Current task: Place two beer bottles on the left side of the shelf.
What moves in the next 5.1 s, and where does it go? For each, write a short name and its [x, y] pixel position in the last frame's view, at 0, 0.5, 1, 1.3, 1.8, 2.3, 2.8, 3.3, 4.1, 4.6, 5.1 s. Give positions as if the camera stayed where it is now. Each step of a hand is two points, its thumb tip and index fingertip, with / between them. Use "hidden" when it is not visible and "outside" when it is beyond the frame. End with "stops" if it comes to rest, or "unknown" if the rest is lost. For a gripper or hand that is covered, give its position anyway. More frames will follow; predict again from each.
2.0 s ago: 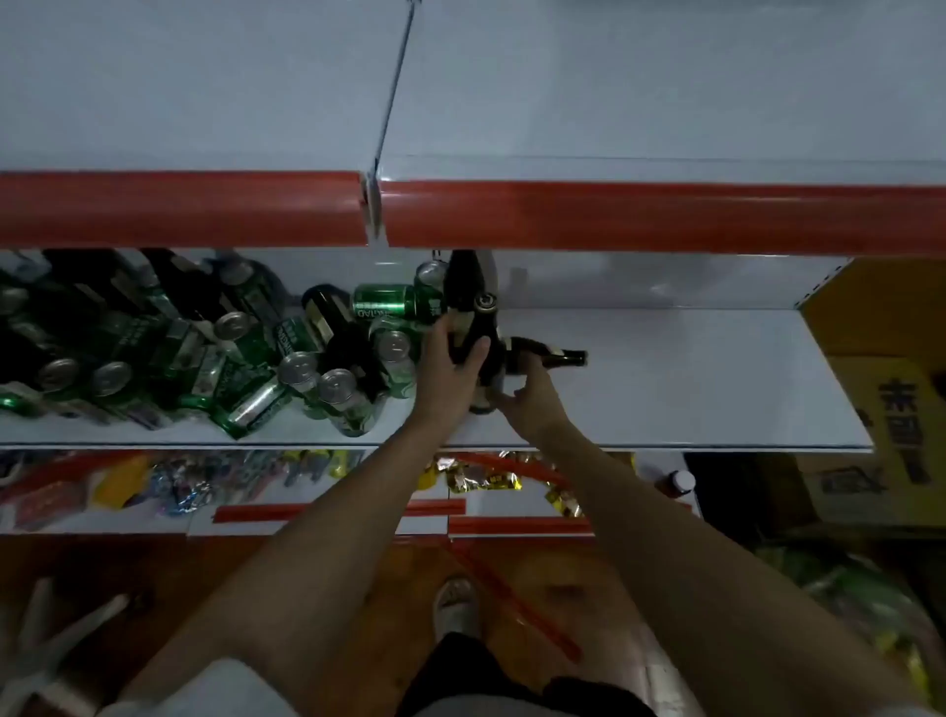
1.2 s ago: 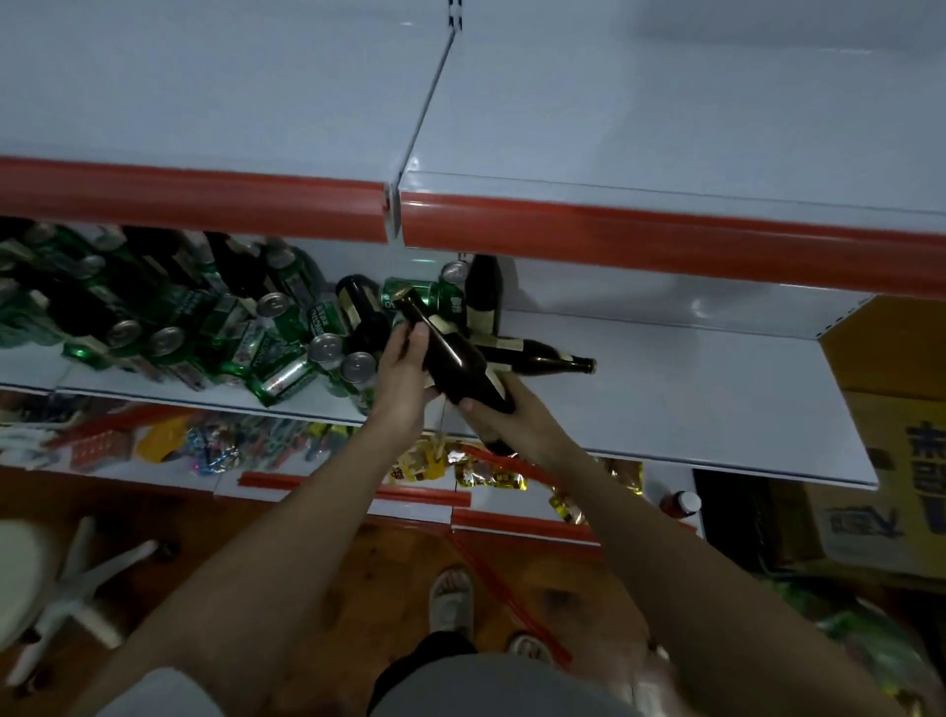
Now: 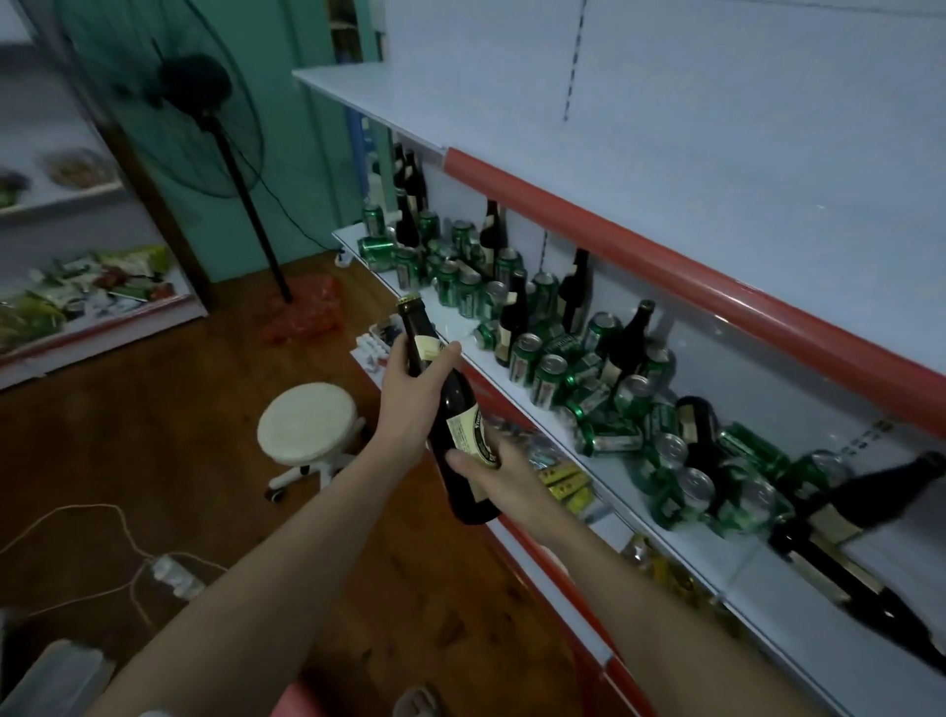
brown beer bottle with cream label: [451, 414] [316, 293] [253, 218] [206, 199] [94, 162] [145, 141] [235, 152] [294, 161] [360, 180] [380, 188] [384, 190]
left hand: [459, 341]/[444, 331] [307, 231]/[300, 242] [247, 171]/[236, 172] [196, 157]/[189, 159] [75, 121]/[74, 129] [138, 113]/[135, 111] [228, 122]/[241, 122] [286, 156]/[299, 140] [358, 182]/[371, 172] [379, 186]/[391, 176] [383, 187]/[394, 178]
right hand: [440, 451]/[450, 427] [312, 311]/[315, 310] [239, 222]/[251, 228] [191, 206]/[211, 209] [79, 165]/[100, 172] [123, 142]/[144, 144] [213, 155]/[239, 152] [287, 163]/[304, 161] [353, 157]/[357, 160] [374, 164]/[382, 165] [379, 163]/[391, 167]

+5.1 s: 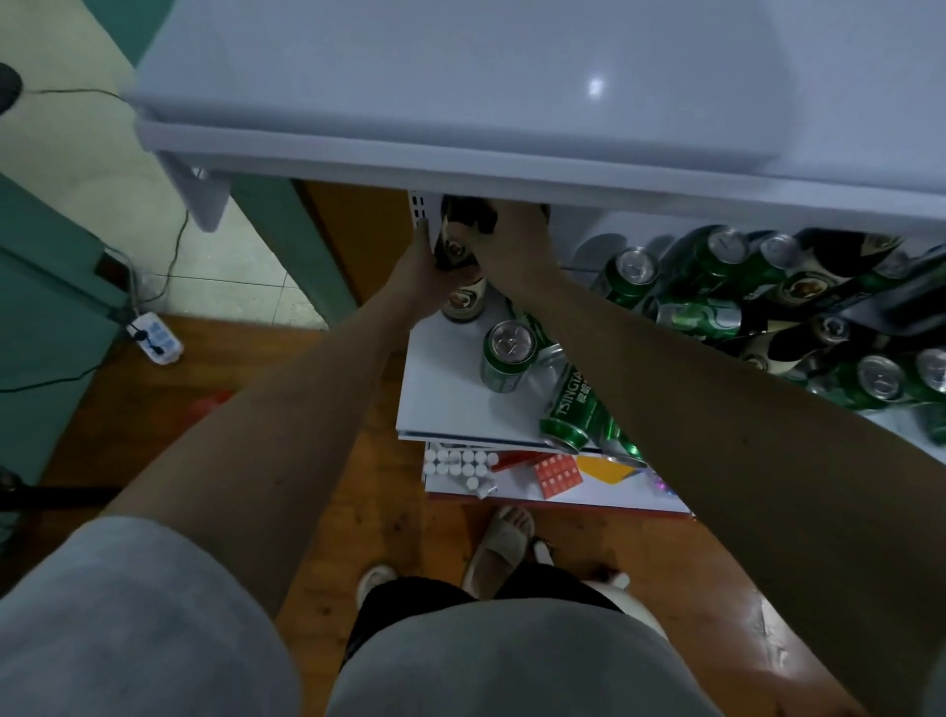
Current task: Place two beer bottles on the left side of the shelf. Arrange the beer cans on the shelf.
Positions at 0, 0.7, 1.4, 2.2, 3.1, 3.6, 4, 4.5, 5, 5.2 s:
green Tsingtao beer can: [571, 408] [571, 408] [571, 408] [571, 408] [556, 417] [573, 413] [578, 422] [745, 455] [925, 483] [913, 461]
left hand: [483, 272]/[438, 219] [469, 308]/[444, 312] [545, 385]/[523, 368] [575, 397]/[579, 377] [571, 444]/[551, 402] [592, 407]/[596, 392] [595, 432]/[591, 397] [779, 465]/[797, 402] outside [940, 479]/[939, 445]
right hand: [450, 223]/[469, 206] [534, 278]/[545, 307] [617, 402]/[638, 442] [605, 414]/[614, 424] [582, 438]/[550, 404] [581, 414]/[577, 365] [584, 435]/[582, 386] [775, 468]/[804, 416] outside [945, 474]/outside

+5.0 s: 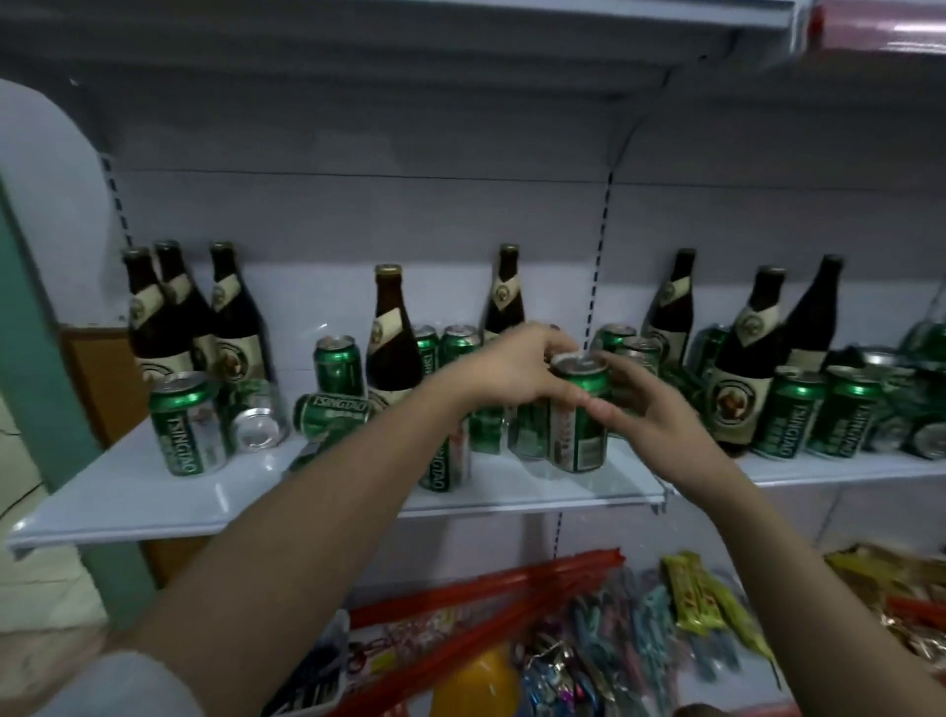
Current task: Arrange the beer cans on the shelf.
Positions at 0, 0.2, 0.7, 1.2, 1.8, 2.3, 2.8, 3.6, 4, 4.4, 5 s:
green Tsingtao beer can: [578, 412] [606, 434] [618, 430] [608, 431] stops
green Sprite can: [307, 458] [307, 458] [307, 458] [309, 468] [311, 480] [290, 457] [272, 450] [520, 385] [546, 419] [536, 433] [538, 438]
green Tsingtao beer can: [334, 414] [334, 414] [334, 414] [334, 414] [334, 414] [334, 414] [334, 414] [334, 414] [334, 414] [306, 457] [327, 452]
left hand: [587, 400]/[579, 381] [619, 430]/[607, 406] [619, 403]/[612, 359] [424, 375]/[431, 367] [338, 513]/[301, 451] [300, 489]/[264, 429] [287, 467]/[254, 383] [541, 404]/[512, 337] [380, 507]/[329, 445] [349, 480]/[338, 445] [355, 450]/[332, 410]
right hand: [585, 399]/[587, 350] [616, 421]/[619, 376] [656, 398]/[660, 367] [466, 359]/[456, 350] [342, 495]/[291, 446] [306, 486]/[292, 423] [285, 432]/[282, 404] [513, 355]/[524, 320] [523, 397]/[552, 363] [519, 410]/[551, 393] [477, 365]/[487, 335]

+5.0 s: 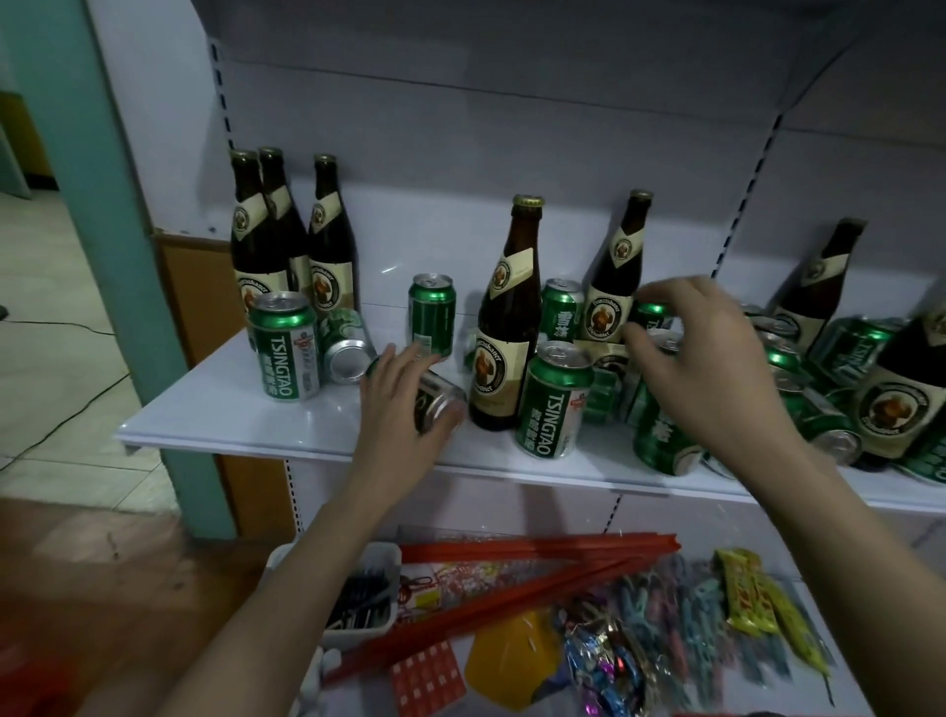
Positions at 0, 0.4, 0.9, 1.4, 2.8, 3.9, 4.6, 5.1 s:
green Tsingtao beer can: [421, 396] [392, 383] [398, 381] [421, 347] [623, 404] stops
green Sprite can: [346, 344] [346, 344] [346, 344] [346, 344] [346, 344] [348, 318] [371, 329] [354, 286]
left hand: [458, 400]/[435, 353] [391, 373]/[371, 353] [404, 366]/[385, 357] [425, 314]/[382, 286] [642, 416]/[633, 355] [391, 312]/[377, 292] [384, 321]/[374, 318] [378, 284]/[340, 267]
right hand: [627, 325]/[638, 291] [395, 414]/[400, 355] [407, 418]/[412, 351] [422, 394]/[451, 322] [686, 375]/[658, 326] [384, 356]/[372, 352] [380, 344]/[379, 333] [391, 317]/[383, 290]

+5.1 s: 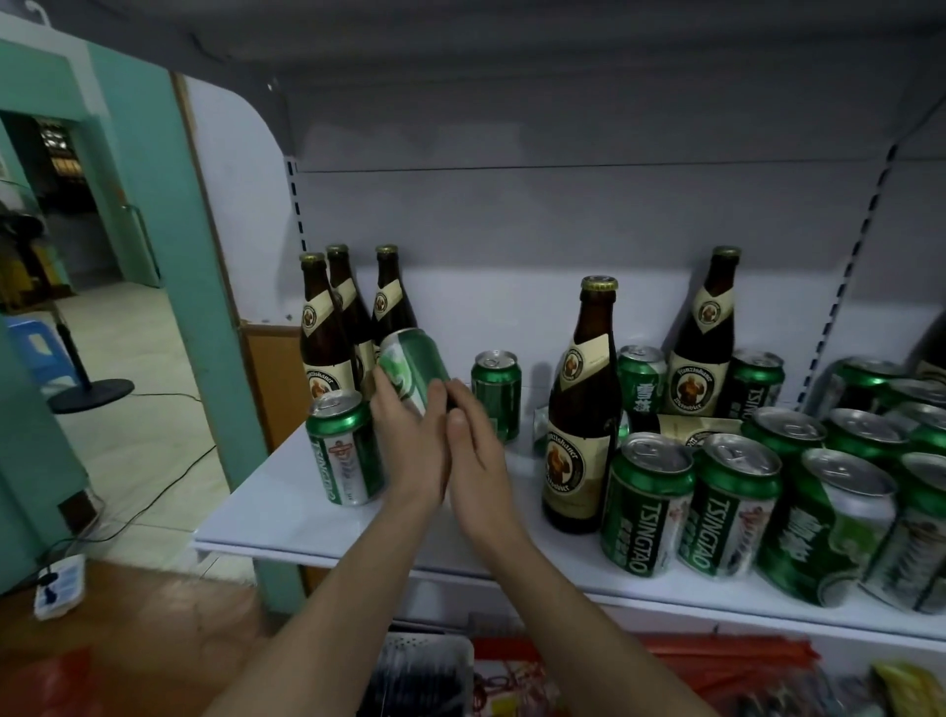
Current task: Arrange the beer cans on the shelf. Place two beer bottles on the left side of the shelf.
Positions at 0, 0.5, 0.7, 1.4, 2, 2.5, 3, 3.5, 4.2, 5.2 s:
green Sprite can: [415, 375] [444, 353] [456, 339] outside outside outside stops
brown beer bottle with cream label: [695, 430] [695, 430] [695, 430] [695, 430] [695, 430] [695, 430] [695, 430] [718, 427] [745, 398] outside
left hand: [440, 375]/[402, 357] [466, 364]/[411, 310] [481, 359]/[411, 284] outside outside outside [726, 379]/[734, 371] [695, 442]/[683, 415] [700, 429]/[691, 397] outside/[857, 261]
right hand: [454, 412]/[445, 381] [449, 343]/[462, 301] [439, 297]/[481, 255] outside outside outside [814, 340]/[810, 338] [784, 426]/[764, 425] [816, 399]/[794, 390] outside

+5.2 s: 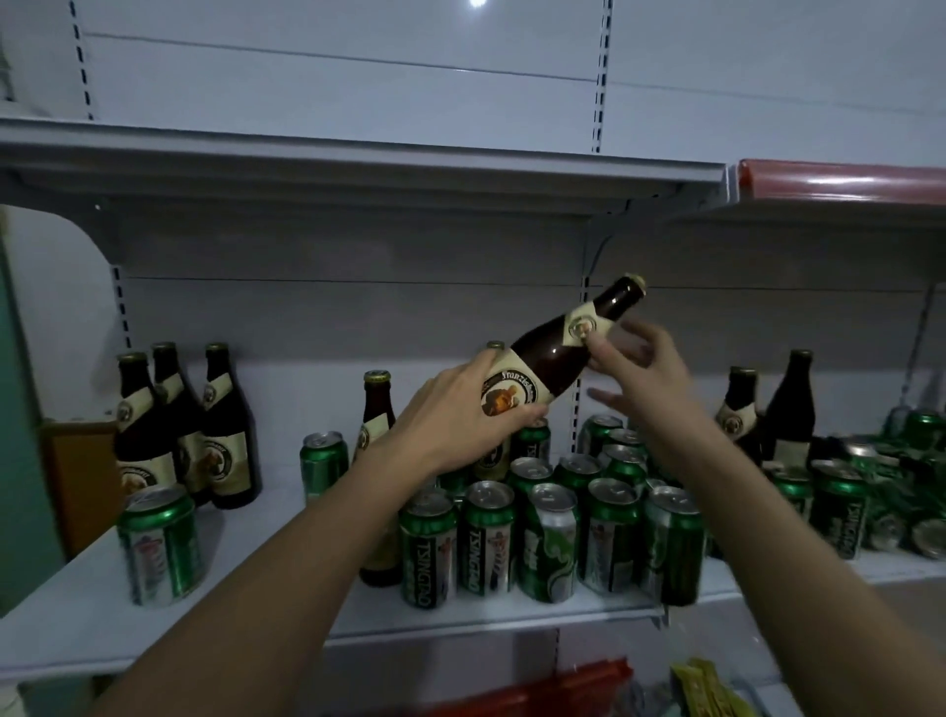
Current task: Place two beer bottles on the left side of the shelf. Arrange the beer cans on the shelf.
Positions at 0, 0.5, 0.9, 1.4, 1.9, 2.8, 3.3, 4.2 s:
brown beer bottle with cream label: [535, 370] [425, 386] [186, 386] [45, 382] [89, 463] [113, 469] stops
green Tsingtao beer can: [160, 544] [160, 544] [160, 544] [160, 544] [160, 544] [160, 544] [164, 541] [322, 431]
left hand: [546, 407]/[517, 360] [455, 479]/[397, 343] [241, 444]/[164, 339] [104, 425]/[33, 344] [131, 498]/[92, 434] [82, 503]/[48, 457] [165, 553]/[139, 498] [307, 433]/[292, 381]
right hand: [592, 333]/[610, 319] [470, 352]/[449, 344] [205, 332]/[218, 314] [2, 337]/[55, 316] [52, 437]/[97, 410] [135, 428]/[162, 431] [150, 527]/[169, 487] [306, 405]/[330, 370]

